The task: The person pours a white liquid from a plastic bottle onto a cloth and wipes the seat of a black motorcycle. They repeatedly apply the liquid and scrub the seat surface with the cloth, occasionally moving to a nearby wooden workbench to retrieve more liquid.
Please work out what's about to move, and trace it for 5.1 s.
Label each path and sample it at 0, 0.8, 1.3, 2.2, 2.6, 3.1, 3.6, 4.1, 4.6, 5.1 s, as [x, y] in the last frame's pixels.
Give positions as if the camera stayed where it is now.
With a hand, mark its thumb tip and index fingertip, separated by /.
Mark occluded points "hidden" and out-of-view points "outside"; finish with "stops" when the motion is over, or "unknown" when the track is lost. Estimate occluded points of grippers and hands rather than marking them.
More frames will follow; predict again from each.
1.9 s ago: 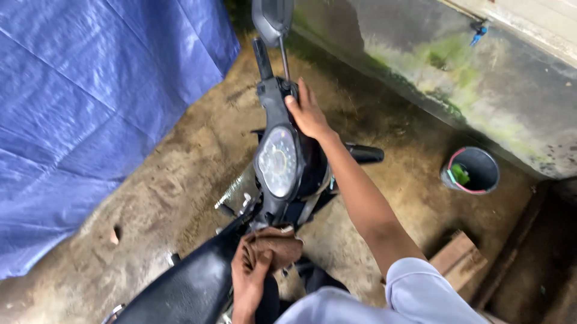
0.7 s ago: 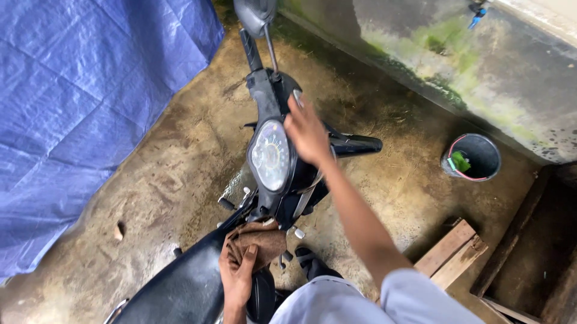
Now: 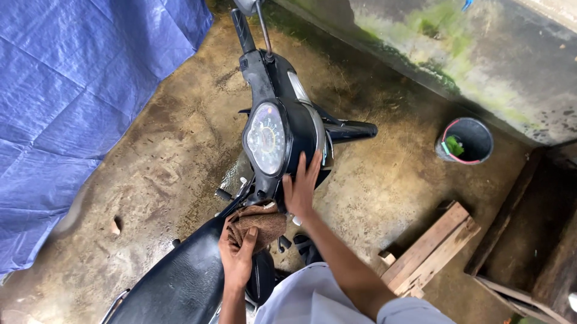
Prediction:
brown cloth: [258, 227] [257, 225] [254, 225] [186, 224] [111, 308] outside outside outside outside outside
left hand: [254, 231]/[248, 215] [252, 233]/[248, 219] [249, 231]/[247, 216] [166, 238]/[173, 220] outside/[114, 288] outside outside outside outside outside
right hand: [291, 170]/[306, 151] [272, 189]/[270, 169] [287, 182]/[305, 165] [195, 237]/[174, 202] [104, 312]/[85, 295] outside outside outside outside outside

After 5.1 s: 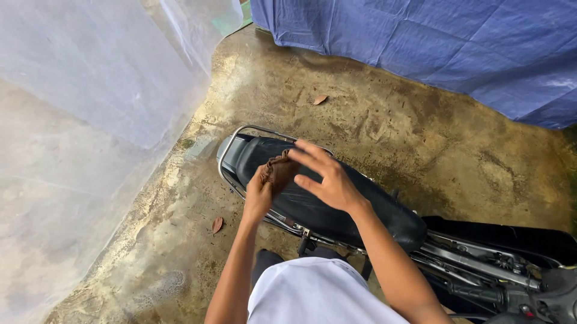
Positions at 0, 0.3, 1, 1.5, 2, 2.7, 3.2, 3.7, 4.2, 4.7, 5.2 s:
brown cloth: [280, 171] [302, 178] [323, 201] [357, 194] [357, 204] [398, 198] [407, 202] [398, 195] [390, 188] [363, 178] [413, 204]
left hand: [276, 182]/[281, 164] [297, 172]/[306, 174] [312, 191]/[318, 186] [313, 209]/[318, 206] [318, 224]/[324, 221] [309, 230]/[313, 229] [322, 224]/[325, 225] [311, 230]/[315, 229] [315, 217]/[320, 216] [314, 207]/[322, 204] [327, 219]/[335, 217]
right hand: [291, 184]/[283, 158] [299, 167]/[294, 154] [323, 193]/[327, 195] [343, 196]/[366, 187] [342, 198]/[353, 189] [388, 186]/[396, 189] [392, 194]/[403, 192] [362, 161]/[361, 170] [379, 178]/[385, 182] [352, 181]/[361, 171] [400, 192]/[405, 197]

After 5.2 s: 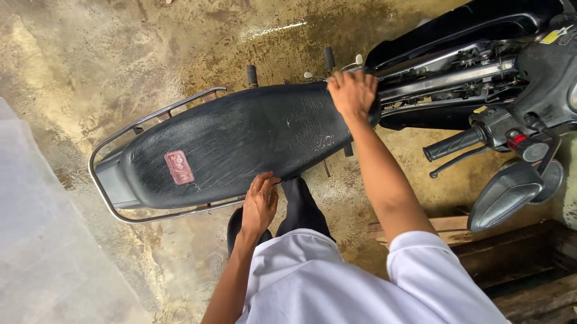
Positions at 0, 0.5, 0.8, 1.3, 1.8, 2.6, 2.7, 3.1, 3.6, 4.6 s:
brown cloth: [352, 81] [318, 120] [371, 97] [384, 100] [338, 139] [307, 179] [304, 179] [346, 151] [272, 187] [277, 163]
left hand: [274, 191]/[281, 183] [289, 188]/[293, 177] [287, 180]/[290, 167] [296, 189]/[302, 179] [294, 183]/[301, 174] [269, 200]/[277, 191] [265, 201]/[273, 193] [243, 216]/[251, 208] [228, 228]/[232, 219] [226, 233]/[231, 217]
right hand: [331, 78]/[340, 78] [305, 128]/[308, 112] [360, 98]/[368, 90] [373, 98]/[383, 94] [326, 138]/[346, 128] [307, 172]/[315, 170] [298, 174]/[305, 170] [340, 145]/[356, 147] [256, 185]/[280, 185] [263, 168]/[269, 154]

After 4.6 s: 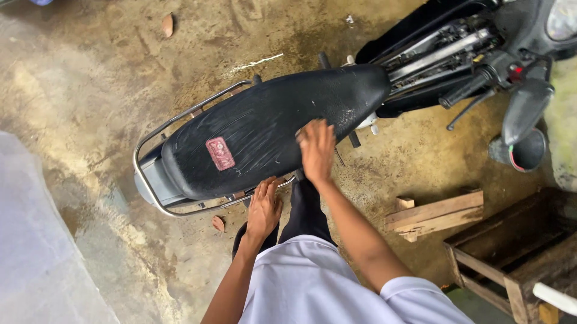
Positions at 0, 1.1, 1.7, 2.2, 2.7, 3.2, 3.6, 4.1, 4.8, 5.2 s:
brown cloth: [313, 132] [331, 68] [311, 95] [268, 77] [298, 67] [274, 106] [282, 75] [311, 123] [290, 142] [258, 104]
left hand: [279, 201]/[281, 185] [317, 169]/[306, 146] [314, 164]/[303, 140] [316, 166]/[304, 139] [316, 165]/[303, 139] [319, 167]/[305, 139] [319, 162]/[303, 139] [308, 153]/[308, 145] [275, 162]/[270, 155] [269, 169]/[263, 159]
right hand: [300, 140]/[304, 125] [316, 79]/[319, 65] [306, 110]/[299, 96] [256, 83]/[258, 80] [286, 75]/[290, 71] [273, 122]/[262, 110] [270, 84]/[268, 74] [309, 141]/[296, 129] [293, 161]/[277, 154] [256, 121]/[247, 105]

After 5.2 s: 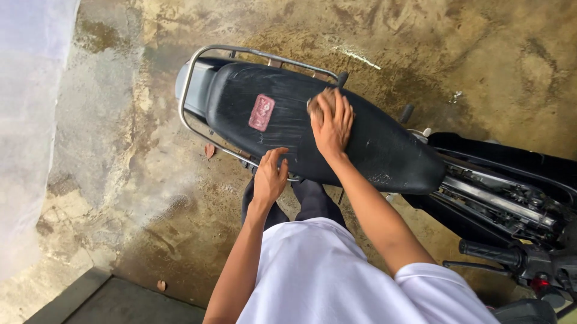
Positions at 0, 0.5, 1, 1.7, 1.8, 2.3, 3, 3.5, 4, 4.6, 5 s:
brown cloth: [325, 105] [323, 135] [286, 91] [247, 68] [242, 75] [230, 65] [225, 70] [224, 121] [216, 142] [226, 107] [282, 131]
left hand: [283, 164]/[287, 152] [263, 160]/[266, 148] [242, 151]/[241, 136] [205, 126]/[177, 111] [204, 127]/[176, 110] [203, 138]/[175, 111] [196, 145]/[168, 116] [197, 150]/[172, 125] [181, 147]/[159, 122] [197, 146]/[185, 124] [230, 152]/[217, 131]
right hand: [311, 116]/[316, 99] [312, 146]/[311, 130] [272, 103]/[274, 84] [236, 78]/[238, 61] [235, 90]/[233, 70] [219, 70]/[221, 58] [216, 85]/[214, 66] [224, 138]/[209, 126] [211, 155]/[208, 151] [212, 122]/[211, 103] [271, 140]/[271, 123]

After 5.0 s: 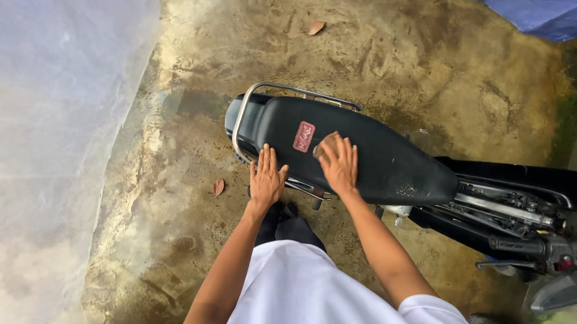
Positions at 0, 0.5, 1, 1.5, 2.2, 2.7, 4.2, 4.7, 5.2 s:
brown cloth: [330, 148] [316, 161] [328, 122] [292, 120] [296, 146] [351, 138] [361, 193] [308, 174] [327, 176]
left hand: [287, 166]/[272, 149] [288, 168]/[273, 150] [286, 169]/[272, 149] [248, 145]/[255, 137] [259, 140]/[268, 125] [266, 154]/[276, 132] [268, 152]/[281, 132] [266, 152]/[279, 133] [258, 148]/[271, 129]
right hand: [319, 156]/[320, 141] [307, 169]/[306, 154] [314, 123]/[323, 110] [280, 122]/[288, 110] [281, 151]/[286, 138] [337, 135]/[350, 129] [357, 184]/[364, 193] [297, 165]/[318, 177] [317, 167]/[335, 179]

